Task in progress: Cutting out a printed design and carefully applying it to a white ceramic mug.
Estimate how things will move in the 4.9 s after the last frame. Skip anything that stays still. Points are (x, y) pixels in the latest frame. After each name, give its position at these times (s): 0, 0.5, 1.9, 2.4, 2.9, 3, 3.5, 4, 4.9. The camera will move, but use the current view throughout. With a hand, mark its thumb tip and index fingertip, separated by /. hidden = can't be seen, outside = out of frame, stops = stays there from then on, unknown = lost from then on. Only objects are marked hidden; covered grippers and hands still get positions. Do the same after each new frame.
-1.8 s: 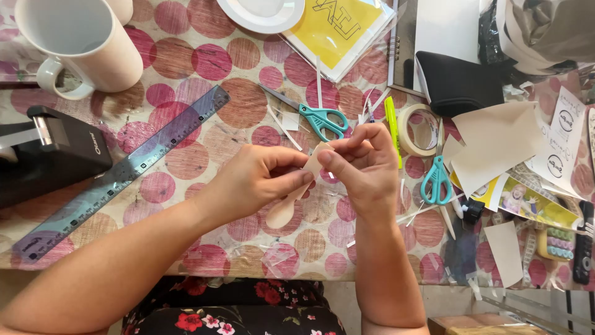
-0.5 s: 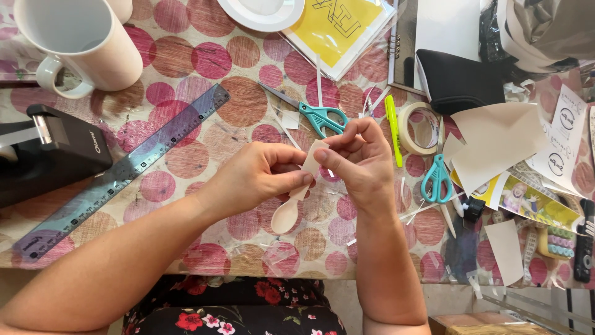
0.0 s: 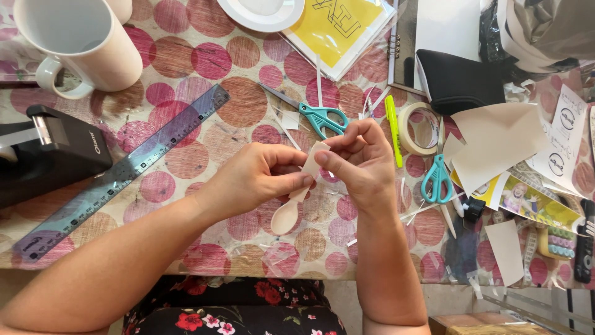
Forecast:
white spoon with printed paper strip: (300, 188) (301, 188) (302, 188) (303, 188) (301, 184) (301, 184) (302, 185) (301, 183) outside
left hand: (312, 181)/(320, 171) (312, 183)/(321, 171) (312, 183)/(318, 179) (310, 183)/(317, 178) (310, 179)/(317, 173) (310, 177)/(317, 171) (310, 180)/(318, 173) (310, 180)/(314, 175) outside
right hand: (318, 154)/(346, 141) (319, 156)/(346, 141) (324, 159)/(354, 148) (323, 159)/(353, 149) (322, 152)/(350, 143) (320, 152)/(348, 142) (319, 153)/(348, 142) (318, 153)/(347, 144) (60, 160)/(56, 133)

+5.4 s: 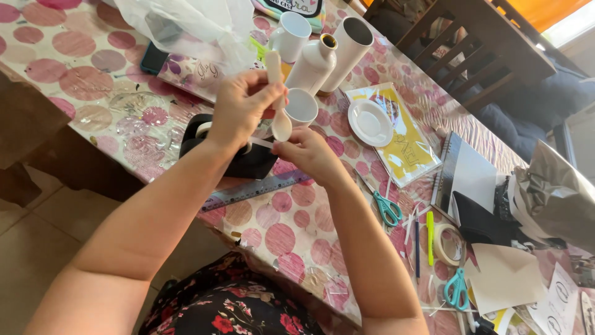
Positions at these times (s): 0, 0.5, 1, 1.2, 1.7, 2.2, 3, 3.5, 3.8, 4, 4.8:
white spoon with printed paper strip: (278, 96) (280, 102) (281, 103) (294, 118) (306, 137) (316, 144) (311, 149) (327, 195) (325, 202) (324, 205) (327, 210)
left hand: (283, 82)/(282, 80) (285, 89)/(285, 88) (286, 92)/(286, 89) (297, 109)/(296, 106) (312, 135)/(312, 130) (321, 142)/(322, 139) (319, 143)/(318, 138) (337, 189)/(339, 182) (334, 197)/(337, 189) (334, 199)/(339, 192) (339, 207)/(342, 200)
right hand: (275, 146)/(276, 149) (283, 154)/(279, 155) (296, 154)/(294, 148) (310, 154)/(310, 150) (310, 155)/(333, 151) (317, 155)/(335, 153) (313, 175)/(316, 167) (334, 178)/(341, 164) (336, 183)/(339, 176) (335, 185)/(338, 179) (337, 191)/(340, 186)

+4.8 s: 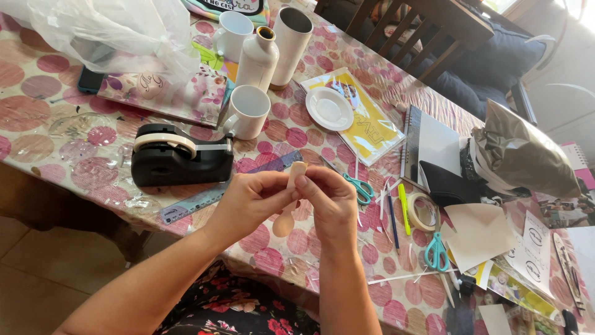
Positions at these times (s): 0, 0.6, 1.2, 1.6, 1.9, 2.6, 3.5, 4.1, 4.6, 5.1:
white spoon with printed paper strip: (290, 198) (316, 210) (359, 195) (347, 210) (347, 207) (348, 211) (352, 200) (353, 202) stops
left hand: (300, 193)/(303, 185) (326, 204)/(329, 200) (364, 196)/(364, 194) (357, 201)/(354, 200) (356, 200)/(353, 199) (357, 202)/(354, 202) (354, 196)/(356, 201) (350, 196)/(351, 202) (349, 196)/(348, 202) (348, 197)/(346, 202)
right hand: (296, 178)/(299, 173) (325, 190)/(325, 187) (364, 190)/(364, 190) (356, 193)/(356, 194) (355, 192)/(354, 192) (357, 194)/(357, 194) (361, 203)/(364, 192) (363, 206)/(361, 196) (362, 206)/(359, 200) (362, 207)/(359, 201)

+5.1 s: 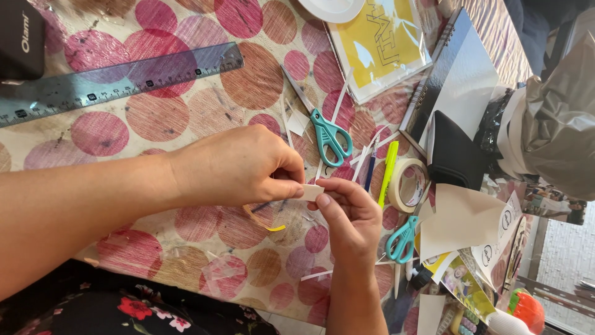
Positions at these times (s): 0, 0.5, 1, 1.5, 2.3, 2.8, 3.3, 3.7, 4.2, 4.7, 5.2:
white spoon with printed paper strip: (301, 193) (301, 193) (301, 193) (299, 195) (280, 187) (307, 178) (304, 175) (297, 198) (295, 208) (302, 220) (302, 218)
left hand: (299, 187)/(294, 191) (299, 189)/(288, 193) (299, 190)/(287, 195) (297, 189)/(284, 196) (306, 146)/(294, 187) (301, 169)/(287, 186) (301, 181)/(288, 186) (326, 164)/(310, 202) (320, 199)/(319, 200) (315, 212)/(318, 208) (314, 213)/(314, 208)
right hand: (320, 197)/(321, 181) (319, 197)/(320, 182) (319, 198)/(319, 183) (323, 196)/(318, 183) (321, 191)/(325, 178) (345, 185)/(347, 175) (349, 189)/(355, 177) (345, 197)/(349, 200) (349, 196)/(365, 183) (333, 199)/(356, 199) (332, 201)/(355, 200)

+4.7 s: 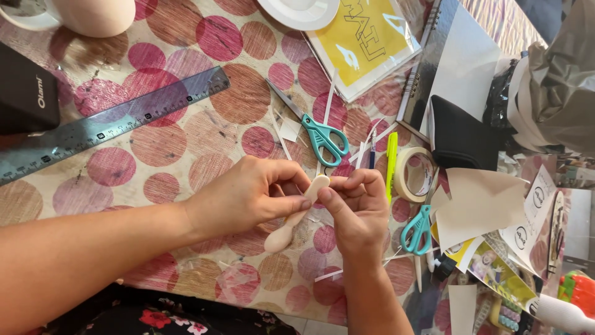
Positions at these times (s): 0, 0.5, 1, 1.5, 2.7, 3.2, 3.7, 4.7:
white spoon with printed paper strip: (298, 213) (298, 212) (302, 209) (302, 207) (294, 214) (268, 169) outside outside
left hand: (307, 203)/(310, 199) (307, 204)/(307, 199) (307, 200)/(309, 197) (308, 200)/(308, 196) (314, 205)/(308, 200) (277, 141)/(273, 133) unknown
right hand: (328, 190)/(352, 187) (327, 192)/(351, 188) (324, 191)/(349, 189) (324, 190)/(350, 189) (342, 189)/(354, 179) (332, 184)/(338, 177) outside (20, 58)/(32, 55)

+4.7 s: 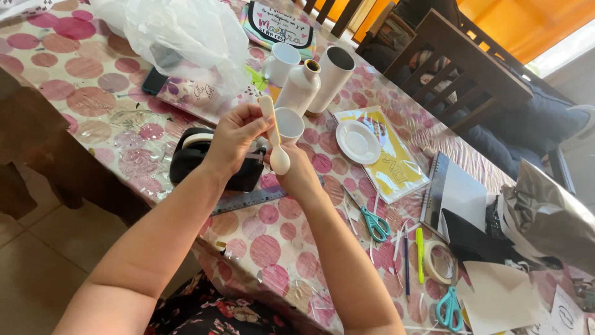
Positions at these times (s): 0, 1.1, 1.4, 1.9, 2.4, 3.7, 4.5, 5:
white spoon with printed paper strip: (273, 135) (329, 215) (365, 221) (359, 221) (359, 222) (359, 226) (353, 231) (351, 234)
small piece of tape: hidden (367, 201) (393, 204) (387, 203) (387, 205) (385, 207) (381, 211) (376, 214)
left hand: (274, 117)/(270, 116) (332, 203)/(330, 198) (374, 210)/(370, 205) (365, 208)/(365, 203) (364, 211)/(364, 206) (370, 221)/(369, 218) (361, 223)/(362, 218) (362, 228)/(364, 222)
right hand: (267, 159)/(268, 158) (371, 210)/(369, 207) (384, 219)/(396, 206) (366, 223)/(388, 204) (366, 226)/(388, 205) (376, 216)/(392, 205) (377, 218)/(390, 206) (373, 219)/(391, 207)

